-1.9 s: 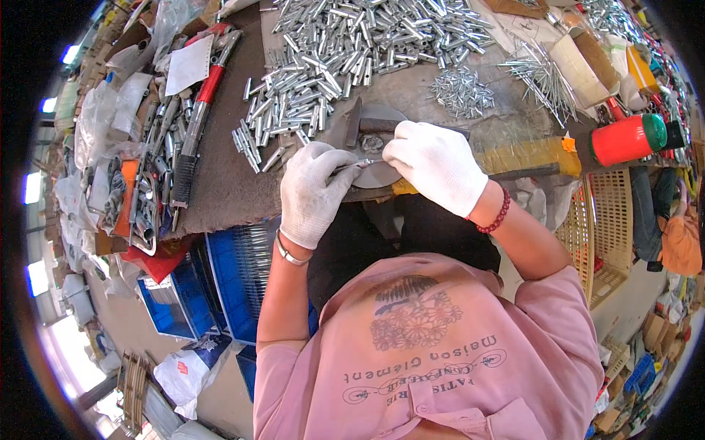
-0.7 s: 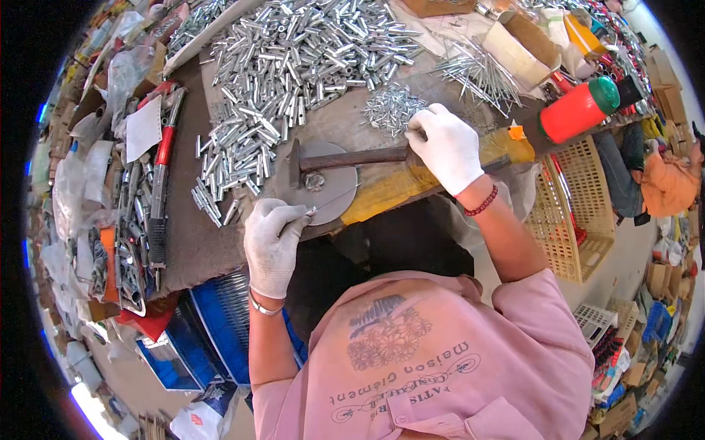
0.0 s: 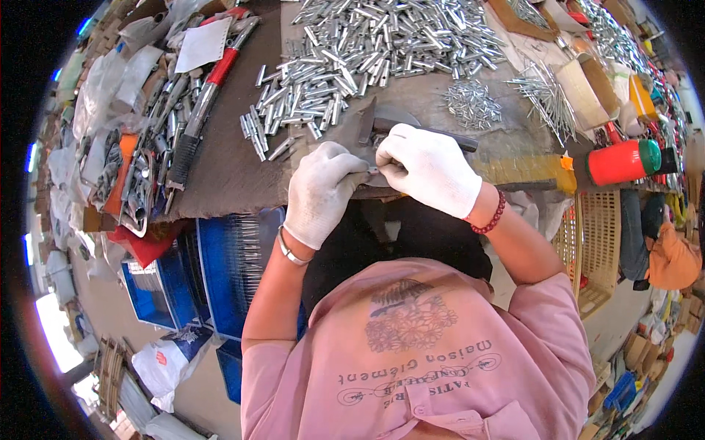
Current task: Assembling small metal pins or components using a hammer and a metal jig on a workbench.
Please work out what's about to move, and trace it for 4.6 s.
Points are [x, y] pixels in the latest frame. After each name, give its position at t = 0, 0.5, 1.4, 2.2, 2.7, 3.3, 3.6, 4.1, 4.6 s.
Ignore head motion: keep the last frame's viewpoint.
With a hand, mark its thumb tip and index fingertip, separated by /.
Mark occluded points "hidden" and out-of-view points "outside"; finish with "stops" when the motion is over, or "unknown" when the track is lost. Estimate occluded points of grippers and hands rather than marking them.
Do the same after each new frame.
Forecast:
wooden-handled hammer: [388, 125] [388, 125] [396, 155] [406, 132] stops
silver metal sleeve: [370, 170] [369, 170] [368, 170] [369, 176] [291, 195] hidden hidden hidden hidden
thin metal rod: hidden hidden [392, 169] [384, 205] [320, 231] hidden hidden hidden hidden
silver metal sleeve: [281, 148] [281, 148] [281, 148] [281, 148] [281, 148] [281, 148] [281, 148] [280, 149] [342, 154]
left hand: [361, 180]/[361, 174] [360, 178]/[361, 171] [360, 178]/[359, 170] [361, 199]/[348, 166] [302, 213]/[283, 192] [250, 275]/[241, 277] [246, 271]/[239, 276] [274, 156]/[266, 149] [331, 162]/[326, 155]
right hand: [388, 167]/[389, 163] [383, 168]/[385, 166] [425, 181]/[403, 150] [394, 228]/[389, 219] [410, 194]/[397, 156] [425, 163]/[410, 138] [425, 168]/[410, 147] [409, 196]/[393, 180] [540, 114]/[550, 104]

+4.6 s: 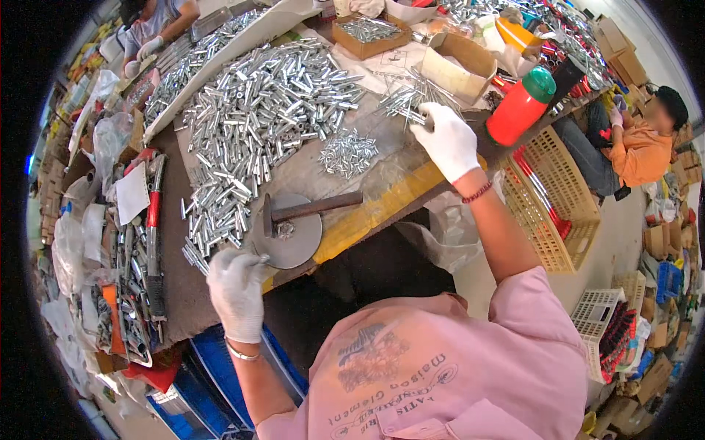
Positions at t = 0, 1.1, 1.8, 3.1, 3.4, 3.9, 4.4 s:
silver metal sleeve: [260, 260] [280, 260] [281, 262] [285, 263] [287, 262] [289, 260] hidden
left hand: [259, 267]/[253, 264] [282, 266]/[276, 259] [287, 269]/[280, 261] [286, 270]/[281, 266] stops
right hand: [417, 126]/[422, 111] [442, 132]/[436, 117] [323, 244]/[321, 244] [369, 179]/[365, 174] [369, 175]/[369, 171] [307, 243]/[302, 243] [301, 253]/[302, 253]

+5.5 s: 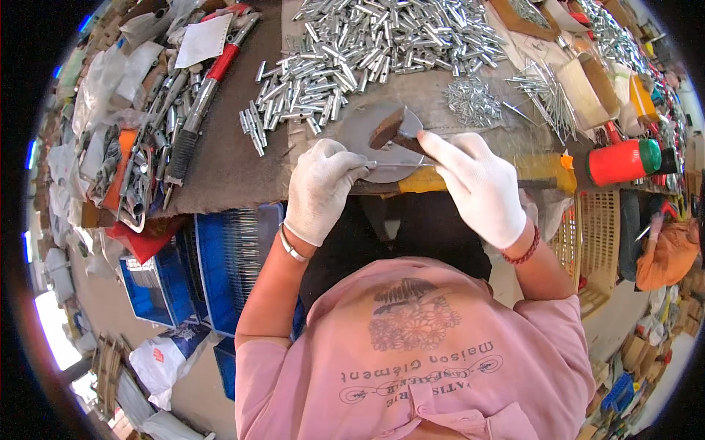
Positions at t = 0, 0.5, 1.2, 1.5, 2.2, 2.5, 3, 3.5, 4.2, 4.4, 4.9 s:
silver metal sleeve: [368, 165] [368, 168] [365, 178] [309, 178] hidden hidden hidden hidden hidden hidden hidden
thin metal rod: [405, 165] [399, 164] [380, 209] [338, 222] hidden hidden hidden hidden hidden hidden hidden
silver metal sleeve: hidden hidden hidden hidden hidden hidden [269, 131] [283, 147] [361, 162] [365, 157] [366, 164]
thin metal rod: [515, 111] [515, 111] [515, 111] [515, 111] [515, 111] [515, 111] [515, 111] [515, 111] [390, 162] stops
left hand: [362, 175]/[361, 168] [362, 177]/[360, 169] [362, 198]/[344, 164] [318, 200]/[297, 177] [254, 274]/[245, 274] [242, 268]/[237, 274] [272, 149]/[246, 127] [281, 155]/[276, 143] [359, 169]/[357, 160] [360, 166]/[357, 157] [355, 174]/[355, 164]
right hand: [442, 168]/[423, 139] [425, 163]/[416, 143] [387, 232]/[379, 223] [400, 206]/[388, 172] [427, 158]/[417, 133] [425, 165]/[412, 142] [427, 180]/[410, 161] [514, 135]/[513, 127] [413, 164]/[413, 163] [409, 160]/[409, 161] [406, 168]/[404, 165]

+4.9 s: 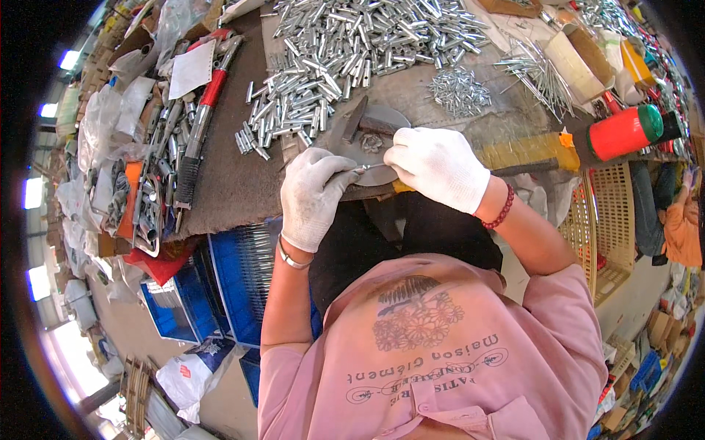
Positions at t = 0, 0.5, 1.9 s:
right hand: [400, 167]/[398, 164] [404, 165]/[398, 161] [401, 144]/[399, 142]

